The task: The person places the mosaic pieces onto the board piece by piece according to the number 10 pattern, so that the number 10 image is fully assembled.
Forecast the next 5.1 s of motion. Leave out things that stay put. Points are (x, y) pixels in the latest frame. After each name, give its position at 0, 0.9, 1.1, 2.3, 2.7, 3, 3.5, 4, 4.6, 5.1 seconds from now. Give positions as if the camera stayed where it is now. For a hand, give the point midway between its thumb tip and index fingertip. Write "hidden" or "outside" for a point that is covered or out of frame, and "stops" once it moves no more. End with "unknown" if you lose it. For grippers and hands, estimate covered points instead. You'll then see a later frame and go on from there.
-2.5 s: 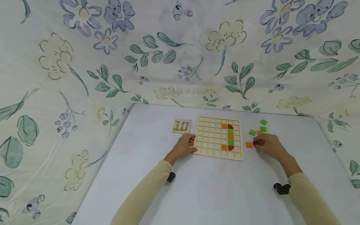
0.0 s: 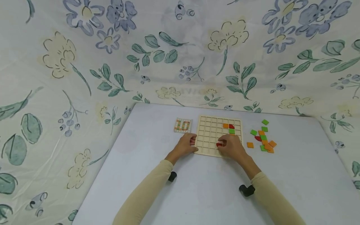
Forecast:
green square tile: (263, 137) (263, 137) (263, 137) (263, 137) (263, 136) (261, 134) (227, 139) (219, 140) stops
right hand: (207, 144) (215, 139) (228, 136) (252, 136) (252, 136) (248, 134) (214, 138) (207, 138) (208, 139) (229, 134)

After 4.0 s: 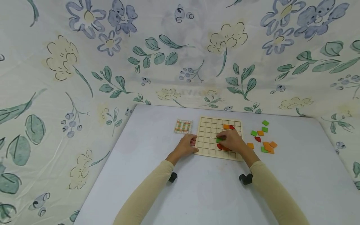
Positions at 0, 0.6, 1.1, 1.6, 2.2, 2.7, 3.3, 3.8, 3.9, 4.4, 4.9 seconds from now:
orange square tile: (269, 148) (269, 148) (269, 148) (269, 148) (269, 147) (261, 142) (221, 135) stops
right hand: (207, 139) (208, 140) (229, 135) (260, 142) (257, 146) (247, 142) (211, 134) (209, 135) (209, 135) (214, 133) (241, 131)

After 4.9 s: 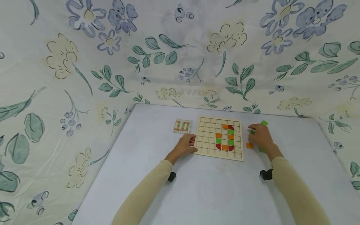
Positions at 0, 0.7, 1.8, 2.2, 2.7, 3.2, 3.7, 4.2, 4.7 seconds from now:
green square tile: (253, 132) (252, 133) (219, 131) stops
right hand: (239, 131) (241, 133) (209, 130) (208, 131) (208, 132) (206, 132) (231, 129) (244, 139) (243, 139)

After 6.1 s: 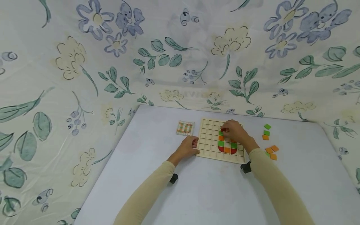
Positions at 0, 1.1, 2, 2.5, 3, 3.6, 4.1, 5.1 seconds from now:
orange square tile: (265, 137) (265, 137) (265, 137) (265, 137) (263, 138) (261, 139) (260, 137) (206, 125)
right hand: (212, 131) (219, 128) (255, 132) (255, 134) (253, 140) (250, 140) (244, 138) (194, 127)

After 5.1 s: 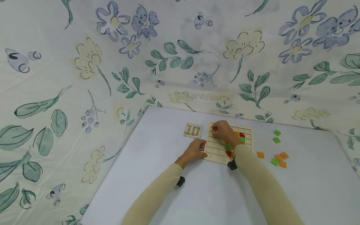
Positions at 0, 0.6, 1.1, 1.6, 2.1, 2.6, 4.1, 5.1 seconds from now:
green square tile: (277, 140) (277, 140) (277, 140) (277, 140) (277, 140) (277, 140) (277, 137) (219, 130)
right hand: (202, 129) (202, 130) (213, 129) (261, 142) (272, 155) (271, 156) (261, 138) (208, 130)

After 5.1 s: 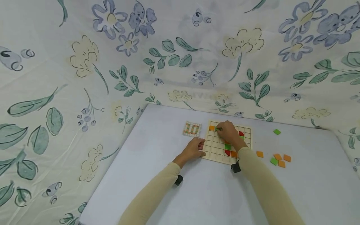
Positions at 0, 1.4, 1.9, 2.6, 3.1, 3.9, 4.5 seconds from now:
orange square tile: (287, 158) (287, 158) (288, 156) (254, 139) (223, 135) (217, 134) (217, 134)
right hand: (207, 129) (272, 153) (272, 156) (240, 139) (210, 135) (205, 134) (206, 135)

